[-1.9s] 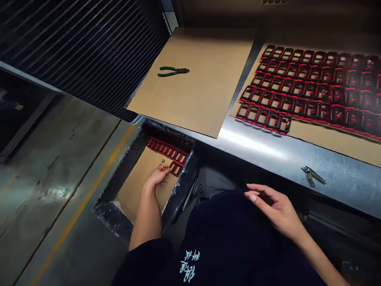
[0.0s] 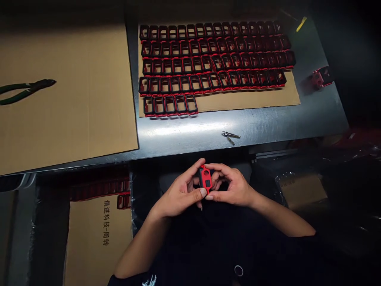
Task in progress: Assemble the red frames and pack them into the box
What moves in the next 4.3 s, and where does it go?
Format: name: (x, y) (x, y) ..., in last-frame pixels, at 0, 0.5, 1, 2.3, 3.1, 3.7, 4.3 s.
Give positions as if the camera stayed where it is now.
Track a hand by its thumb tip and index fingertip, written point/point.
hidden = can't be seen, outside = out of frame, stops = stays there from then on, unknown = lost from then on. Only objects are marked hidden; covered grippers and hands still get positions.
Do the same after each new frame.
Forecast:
left hand: (207, 191)/(206, 157) (208, 196)/(208, 160) (207, 196)/(206, 159) (199, 185)/(207, 165) (204, 187)/(194, 160) (204, 184)/(186, 186) (213, 189)/(186, 160)
right hand: (205, 199)/(202, 168) (206, 200)/(203, 169) (205, 200)/(202, 170) (209, 191)/(207, 188) (212, 184)/(205, 186) (205, 188)/(201, 177) (211, 175)/(207, 180)

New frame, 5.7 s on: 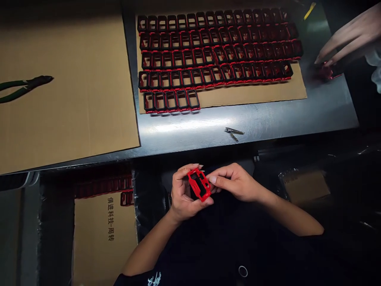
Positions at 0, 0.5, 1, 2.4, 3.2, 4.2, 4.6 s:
red and black plastic frame: (199, 184) (198, 179) (193, 180) hidden (115, 201) stops
red and black plastic frame: (287, 71) (287, 71) (287, 71) (299, 68) (209, 175) (206, 177) (206, 177)
red and black plastic frame: (278, 71) (278, 71) (278, 71) (286, 70) (194, 176) (186, 182) (191, 186)
left hand: (213, 204)/(192, 170) (208, 199)/(188, 163) (204, 199)/(182, 166) (181, 184)/(179, 168) (199, 174)/(205, 170) (206, 185)/(202, 167) (202, 184)/(202, 171)
right hand: (207, 180)/(204, 190) (203, 185)/(203, 184) (194, 191)/(195, 183) (276, 78)/(279, 73) (210, 203)/(200, 155) (220, 175)/(211, 163) (210, 179)/(208, 184)

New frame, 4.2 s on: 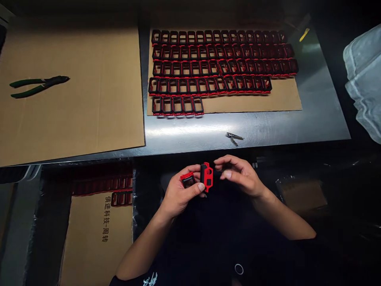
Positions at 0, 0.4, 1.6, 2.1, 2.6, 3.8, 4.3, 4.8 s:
red and black plastic frame: (207, 176) (210, 175) (212, 177) (213, 179) (210, 179) (211, 178) (214, 171) (213, 162)
red and black plastic frame: (188, 180) (195, 183) (199, 192) (198, 203) (196, 200) (198, 190) (202, 192) (200, 182)
left hand: (207, 184)/(203, 169) (203, 185)/(203, 172) (208, 189)/(202, 188) (208, 193)/(202, 197) (205, 189)/(201, 194) (210, 186)/(205, 186) (207, 179)/(205, 181) (203, 172)/(201, 175)
right hand: (220, 176)/(212, 165) (211, 179)/(209, 184) (207, 190)/(205, 174) (211, 188)/(203, 180) (209, 187)/(203, 180) (208, 189)/(208, 185) (202, 176)/(211, 182) (202, 166)/(208, 172)

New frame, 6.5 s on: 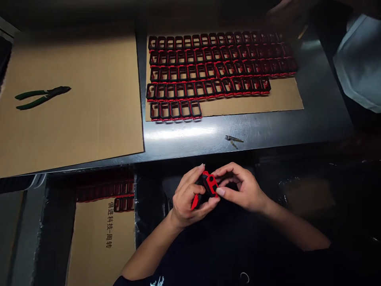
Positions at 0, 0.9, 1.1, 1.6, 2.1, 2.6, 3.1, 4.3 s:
red and black plastic frame: (210, 184) (214, 184) (213, 179) (202, 187) (200, 194) (196, 186) (194, 186) (106, 214)
red and black plastic frame: (196, 201) (200, 193) (197, 192) (187, 196) (189, 208) (186, 200) (185, 199) hidden
left hand: (215, 195)/(205, 194) (218, 199)/(205, 188) (216, 199)/(203, 188) (213, 207)/(199, 194) (212, 208)/(201, 199) (207, 203)/(198, 196) (206, 203)/(196, 196) (99, 209)/(101, 215)
right hand: (215, 191)/(215, 179) (209, 183)/(214, 177) (206, 190)/(211, 181) (214, 186)/(208, 183) (207, 197)/(202, 198) (207, 189)/(201, 192) (199, 193)/(203, 190) (197, 186)/(202, 184)

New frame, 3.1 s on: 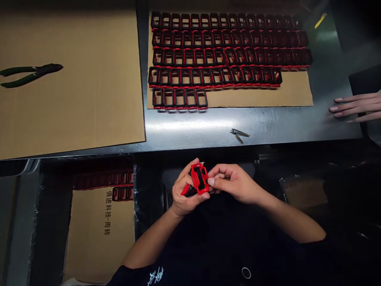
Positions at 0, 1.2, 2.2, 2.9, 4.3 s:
red and black plastic frame: (200, 178) (113, 198) (108, 195) stops
red and black plastic frame: (188, 191) hidden (207, 168) (214, 177) (219, 185)
left hand: (209, 196)/(199, 188) (96, 198)/(98, 203) (200, 162)/(205, 155) (222, 190)/(206, 152) (228, 204)/(199, 165)
right hand: (204, 185)/(207, 183) (201, 179)/(204, 176) (205, 187)/(209, 175) (216, 189)/(214, 187) (221, 180)/(210, 176)

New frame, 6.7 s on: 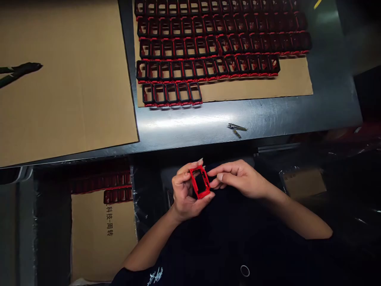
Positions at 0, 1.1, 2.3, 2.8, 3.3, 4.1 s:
red and black plastic frame: (200, 182) (200, 177) (88, 200) (95, 201) (91, 204) (74, 218)
pair of red and black plastic frames: (268, 65) (268, 65) (268, 65) (268, 65) (284, 56) (201, 176)
left hand: (213, 194)/(191, 176) (214, 191)/(192, 164) (93, 198)/(92, 197) (103, 192)/(96, 192) unknown
right hand: (214, 179)/(205, 176) (208, 188)/(204, 175) (202, 170)/(201, 163) (218, 156)/(216, 154) (270, 75)/(270, 60) (207, 199)/(207, 158)

